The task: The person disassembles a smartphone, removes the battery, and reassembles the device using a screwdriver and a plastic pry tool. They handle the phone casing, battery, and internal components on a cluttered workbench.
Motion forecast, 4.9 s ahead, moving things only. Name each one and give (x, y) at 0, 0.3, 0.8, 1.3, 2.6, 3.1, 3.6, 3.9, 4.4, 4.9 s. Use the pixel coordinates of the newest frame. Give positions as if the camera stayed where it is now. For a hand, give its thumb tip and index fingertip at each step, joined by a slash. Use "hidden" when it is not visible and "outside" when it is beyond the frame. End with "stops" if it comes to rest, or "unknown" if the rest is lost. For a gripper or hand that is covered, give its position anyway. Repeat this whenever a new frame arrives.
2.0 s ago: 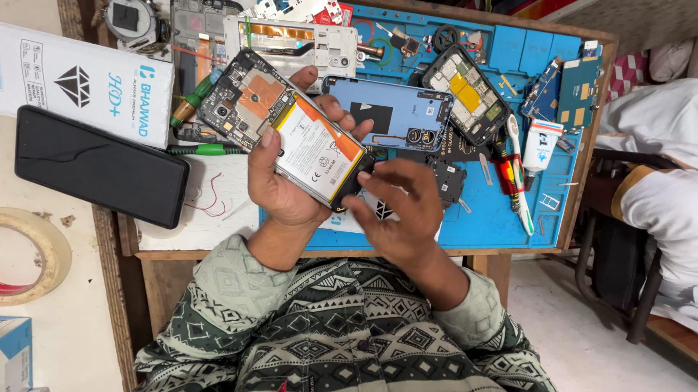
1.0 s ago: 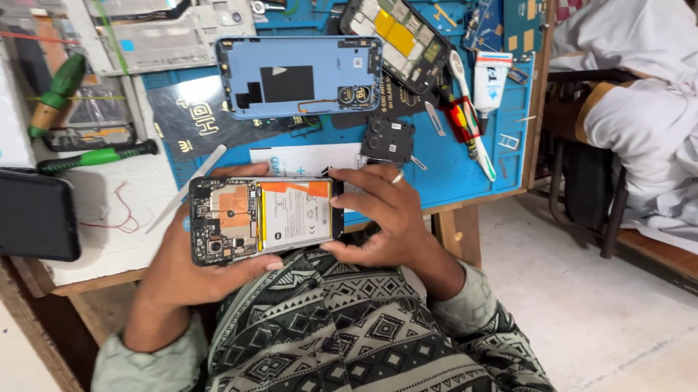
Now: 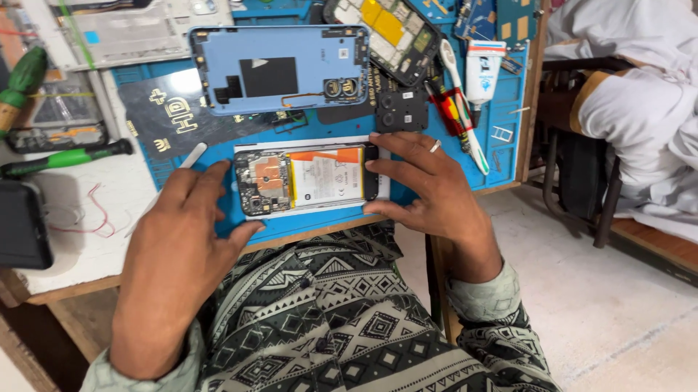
opened smartphone with exposed battery: (305, 180) (311, 155) stops
blue phone back cover: (280, 69) (280, 69) (280, 69) (258, 75) (248, 155) (280, 202) (322, 239) (317, 230) (273, 231) (266, 233)
left hand: (252, 231)/(222, 165) (257, 230)/(232, 140) (245, 223)/(240, 136) (255, 222)/(229, 120) (344, 193)/(221, 72) (276, 222)/(216, 132) (280, 220)/(264, 133) (252, 224)/(263, 170) (253, 261)/(255, 247) (257, 261)/(260, 247)
right hand: (370, 214)/(373, 170) (405, 148)/(411, 113) (415, 157)/(417, 106) (351, 94)/(339, 30) (354, 140)/(364, 72) (384, 201)/(390, 185) (399, 225)/(387, 224) (392, 217)/(380, 217) (364, 274)/(344, 225) (301, 231)/(293, 208)

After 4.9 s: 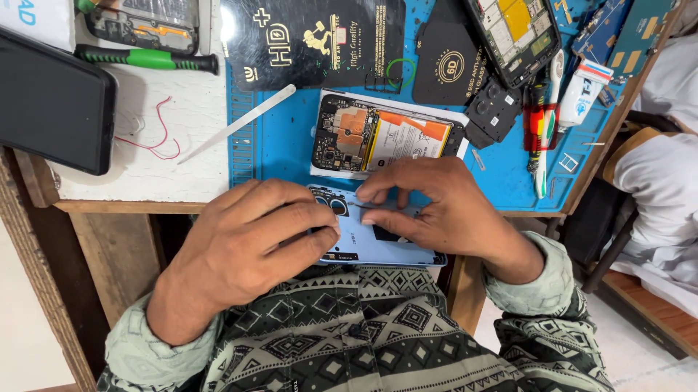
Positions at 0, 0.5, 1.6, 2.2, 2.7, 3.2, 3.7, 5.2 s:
blue phone back cover: (371, 232) (370, 236) (389, 241) (379, 242) (379, 240) (377, 239) (388, 239) (380, 235)
left hand: (318, 247)/(327, 233) (325, 251)/(331, 241) (327, 238)/(334, 233) (326, 257)/(332, 243) (328, 257)/(334, 250) (340, 254)/(338, 249) (337, 256)/(344, 247) (341, 252)/(342, 244)
right hand: (363, 223)/(362, 196) (358, 211)/(353, 194) (386, 201)/(380, 193) (375, 214)/(360, 202) (393, 205)/(355, 209) (370, 220)/(361, 206) (384, 203)/(381, 196) (373, 199)/(380, 187)

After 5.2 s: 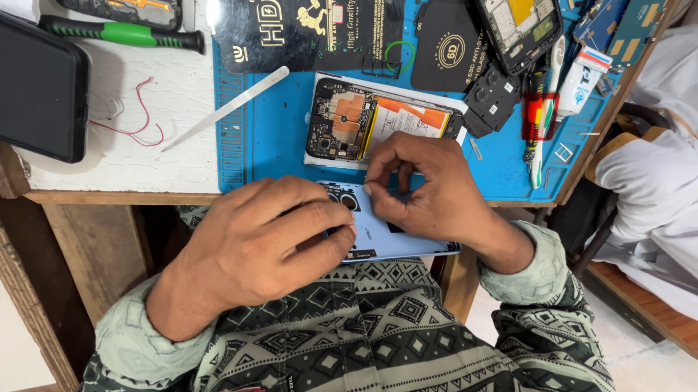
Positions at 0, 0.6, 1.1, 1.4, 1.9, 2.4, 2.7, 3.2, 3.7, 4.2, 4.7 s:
left hand: (340, 246)/(341, 237) (341, 248)/(341, 237) (345, 243)/(340, 239) (345, 244)/(338, 241) (344, 245)/(340, 241) (342, 251)/(342, 244) (338, 248)/(339, 239) (330, 232)/(330, 224) (333, 243)/(340, 231) (337, 243)/(342, 235) (339, 243)/(340, 233)
right hand: (369, 191)/(378, 178) (370, 194)/(374, 177) (370, 191)/(374, 172) (372, 193)/(369, 167) (374, 191)/(370, 168) (377, 197)/(370, 166) (379, 195)/(370, 158) (377, 209)/(377, 163) (373, 205)/(368, 177) (373, 203)/(365, 184) (368, 209)/(357, 190)

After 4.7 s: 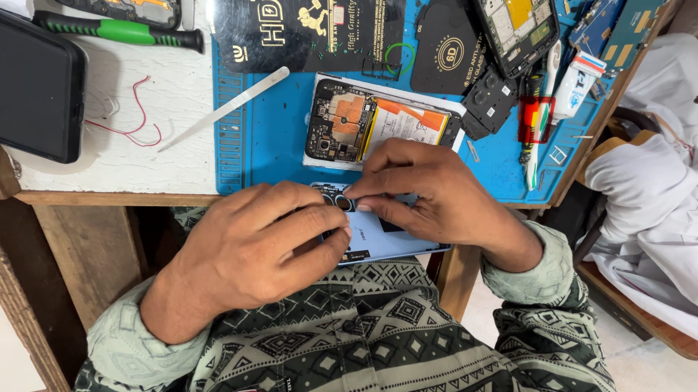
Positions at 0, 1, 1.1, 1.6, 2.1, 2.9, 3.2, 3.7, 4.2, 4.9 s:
left hand: (334, 249)/(334, 239) (321, 230)/(327, 222) (317, 231)/(326, 223) (316, 224)/(323, 219) (308, 222)/(321, 211) (300, 211)/(319, 202) (298, 211)/(317, 204) (293, 218)/(310, 211) (295, 221)/(312, 214) (293, 218)/(306, 215)
right hand: (362, 214)/(351, 195) (373, 191)/(367, 179) (375, 195)/(368, 185) (369, 198)/(373, 166) (369, 205)/(365, 187) (383, 202)/(359, 183) (361, 190)/(358, 178) (355, 191)/(345, 174) (354, 189)/(336, 178) (350, 182)/(332, 173)

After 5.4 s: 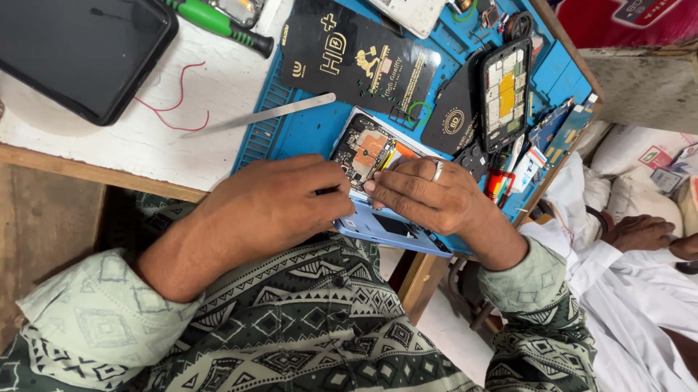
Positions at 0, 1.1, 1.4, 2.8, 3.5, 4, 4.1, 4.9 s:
blue phone back cover: (387, 228) (381, 228) (381, 228) (384, 230) (392, 222) (401, 232) stops
left hand: (324, 222)/(333, 213) (327, 220)/(327, 214) (327, 220)/(329, 214) (335, 219)/(332, 217) (340, 210)/(346, 204) (349, 230)/(360, 221) (353, 230)/(365, 223) (354, 226)/(361, 217)
right hand: (375, 198)/(369, 186) (381, 192)/(370, 181) (388, 191)/(375, 181) (386, 187)/(367, 181) (389, 219)/(385, 201) (394, 227)/(388, 194) (394, 224)/(388, 193) (401, 223)/(396, 197)

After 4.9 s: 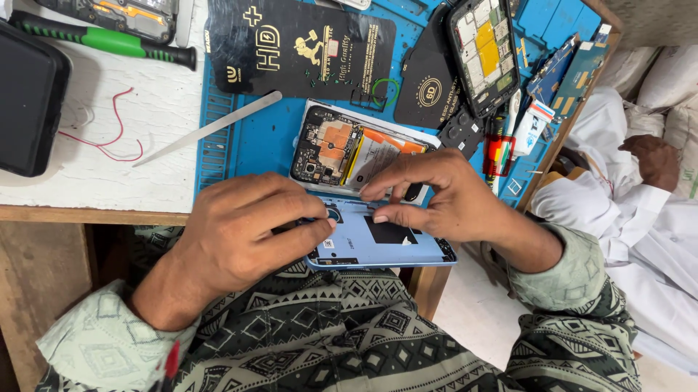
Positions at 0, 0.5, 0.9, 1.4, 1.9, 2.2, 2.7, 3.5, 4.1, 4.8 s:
right hand: (377, 221)/(367, 194) (376, 215)/(369, 194) (370, 210)/(364, 190) (362, 197)/(358, 188) (357, 216)/(351, 191) (361, 206)/(352, 189) (366, 212)/(353, 196) (366, 205)/(355, 201) (377, 193)/(353, 188) (378, 201)/(347, 195)

